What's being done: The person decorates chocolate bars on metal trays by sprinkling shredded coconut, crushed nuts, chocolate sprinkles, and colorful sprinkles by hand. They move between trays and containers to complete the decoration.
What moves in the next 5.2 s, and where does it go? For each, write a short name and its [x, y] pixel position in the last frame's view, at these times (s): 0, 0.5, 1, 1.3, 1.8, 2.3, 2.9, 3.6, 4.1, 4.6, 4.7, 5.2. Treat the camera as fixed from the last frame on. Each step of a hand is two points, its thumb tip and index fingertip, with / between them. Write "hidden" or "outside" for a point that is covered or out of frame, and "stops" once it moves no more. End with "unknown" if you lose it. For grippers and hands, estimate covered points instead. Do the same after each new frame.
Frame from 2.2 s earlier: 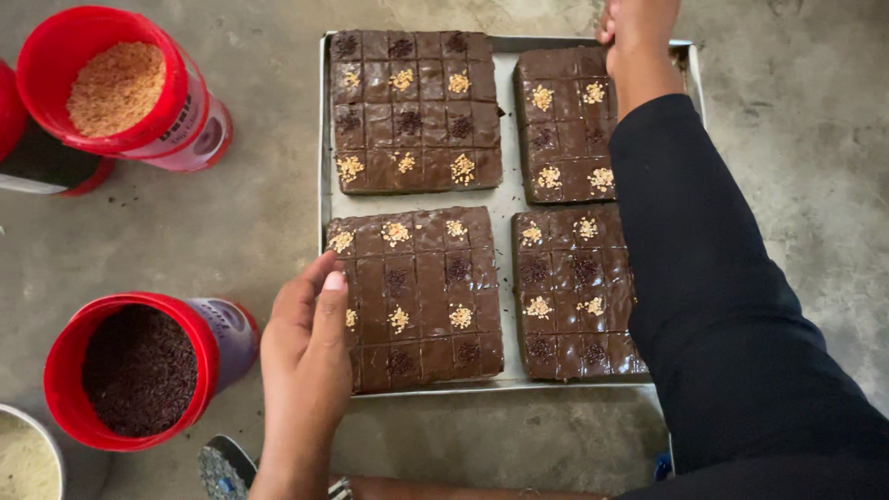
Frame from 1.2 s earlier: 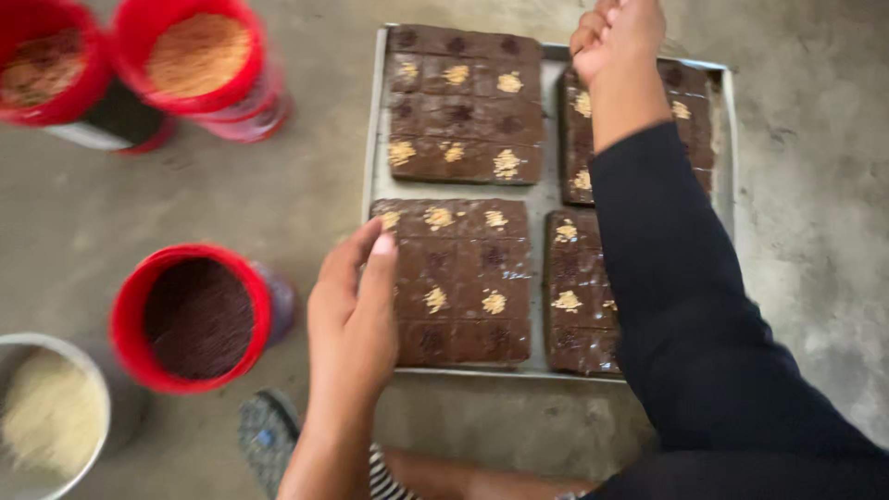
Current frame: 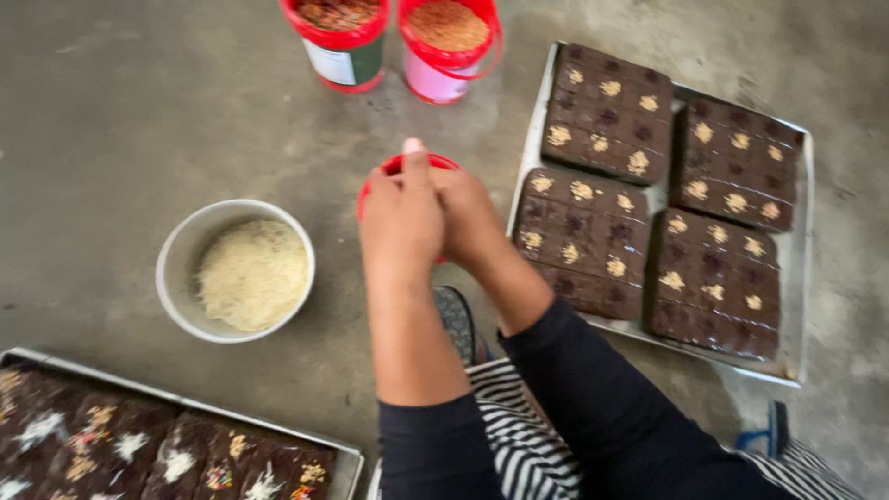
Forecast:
red bucket of chocolate sprinkles with purple label: [410, 197] [410, 197] [410, 197] [427, 184] [410, 109] [402, 105] stops
red bucket of colorful sprinkles with green label: [339, 33] [339, 33] [339, 33] [339, 33] [339, 33] [335, 40] [341, 199] [386, 237] stops
left hand: [414, 143]/[392, 169] [434, 141]/[407, 163] [418, 137]/[380, 155] [426, 125]/[365, 137] [448, 123]/[382, 139] [429, 122]/[358, 136] [378, 122]/[334, 122] [430, 140]/[396, 156] [426, 140]/[392, 155] [418, 139]/[388, 152] [416, 139]/[385, 153] [452, 138]/[407, 149]
right hand: [395, 204]/[388, 187] [404, 210]/[402, 185] [401, 214]/[395, 173] [399, 212]/[397, 170] [393, 80]/[393, 31] [357, 77]/[352, 56] [404, 218]/[364, 183] [383, 233]/[373, 221] [398, 183]/[385, 193] [415, 169]/[386, 176] [416, 171]/[391, 179] [644, 87]/[617, 134]

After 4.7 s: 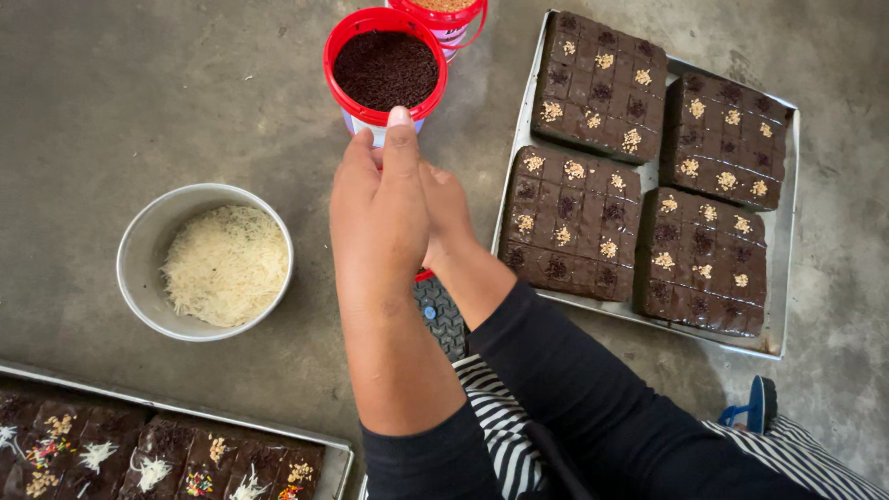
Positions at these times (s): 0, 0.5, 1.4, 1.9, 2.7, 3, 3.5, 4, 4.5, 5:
left hand: [399, 115]/[365, 130] [438, 114]/[388, 126] [484, 125]/[436, 136] [474, 124]/[426, 135] [475, 127]/[425, 136] [476, 130]/[426, 138] [479, 127]/[428, 136] [485, 125]/[432, 136] [488, 114]/[435, 127] [490, 109]/[437, 122]
right hand: [398, 150]/[372, 159] [632, 61]/[604, 111] [697, 106]/[657, 137] [715, 139]/[678, 156] [673, 130]/[640, 156] [722, 139]/[681, 163] [701, 129]/[666, 151] [612, 97]/[583, 133] [593, 154]/[569, 198] [689, 175]/[648, 209]

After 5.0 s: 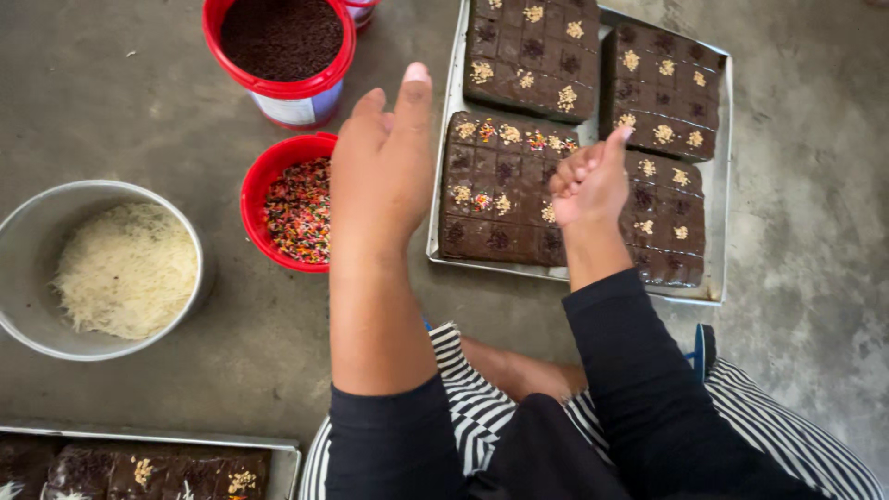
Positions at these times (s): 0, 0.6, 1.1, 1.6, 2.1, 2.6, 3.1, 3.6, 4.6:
left hand: [418, 74]/[370, 93] [392, 73]/[355, 89] [381, 80]/[380, 128] [521, 151]/[499, 194] [498, 168]/[495, 179] [475, 154]/[471, 177] [467, 152]/[462, 166] [458, 158]/[458, 173] [457, 168]/[458, 174]
right hand: [635, 132]/[598, 170] [684, 155]/[642, 185] [682, 178]/[655, 196] [742, 162]/[699, 190] [649, 164]/[616, 199] [720, 180]/[679, 208] [762, 207]/[718, 221] [735, 215]/[708, 219] [712, 130]/[672, 153]

